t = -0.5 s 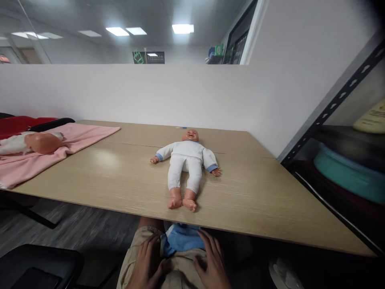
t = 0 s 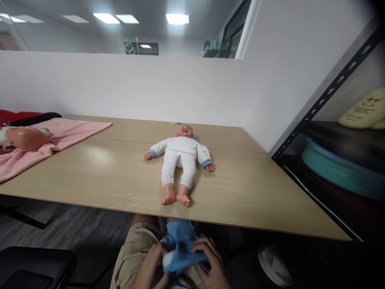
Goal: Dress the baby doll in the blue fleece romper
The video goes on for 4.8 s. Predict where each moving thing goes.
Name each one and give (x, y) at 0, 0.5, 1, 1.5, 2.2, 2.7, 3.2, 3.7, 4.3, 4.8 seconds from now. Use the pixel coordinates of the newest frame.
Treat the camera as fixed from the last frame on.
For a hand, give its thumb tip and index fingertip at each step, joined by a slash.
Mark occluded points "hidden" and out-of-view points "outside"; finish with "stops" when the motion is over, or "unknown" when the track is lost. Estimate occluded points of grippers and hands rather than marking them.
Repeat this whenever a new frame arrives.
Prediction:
blue fleece romper: (180, 247) (185, 263) (185, 269) (182, 216) (186, 175) (185, 175) (182, 171) (183, 181) (182, 187) (176, 182)
left hand: (169, 268)/(172, 251) (174, 264)/(174, 267) outside/(191, 239) (179, 182)/(179, 180) (176, 166)/(178, 166) (169, 170)/(169, 176) (167, 162)/(171, 175) (173, 177)/(175, 177) (170, 178)/(170, 179) (168, 175)/(166, 178)
right hand: (200, 262)/(191, 255) (199, 238)/(198, 239) (189, 277)/(193, 273) unknown

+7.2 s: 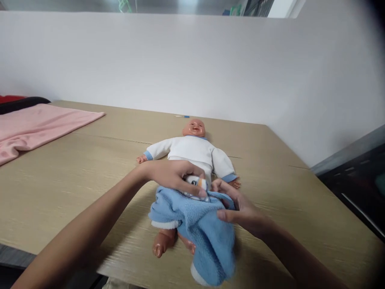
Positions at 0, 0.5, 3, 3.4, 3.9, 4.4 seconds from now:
blue fleece romper: (199, 221) (214, 211) (205, 233) (201, 231) (199, 214) (192, 209)
left hand: (208, 195)/(201, 192) (209, 208)/(211, 207) (204, 239)/(198, 219) (200, 233)/(210, 213) (194, 222)/(200, 210) (182, 210)/(182, 195)
right hand: (219, 216)/(216, 197) (231, 193)/(214, 187) (228, 256)/(227, 247) (224, 243)/(222, 228) (218, 221)/(218, 207) (221, 193)/(221, 200)

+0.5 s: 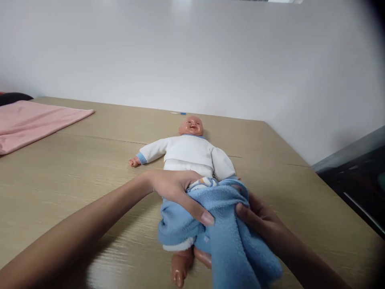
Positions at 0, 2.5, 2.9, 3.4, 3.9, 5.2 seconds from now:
baby doll in white outfit with blue cuffs: (188, 160) (188, 160) (187, 167) (185, 168) (184, 164) (186, 163)
blue fleece romper: (215, 226) (204, 245) (199, 243) (198, 225) (189, 221) (190, 203)
left hand: (209, 225)/(211, 222) (203, 253)/(196, 228) (199, 247)/(209, 222) (192, 237)/(199, 222) (179, 222)/(178, 203) (166, 165)/(167, 169)
right hand: (235, 205)/(214, 194) (231, 272)/(228, 260) (226, 256)/(223, 236) (219, 233)/(218, 215) (223, 202)/(222, 209) (215, 176)/(208, 176)

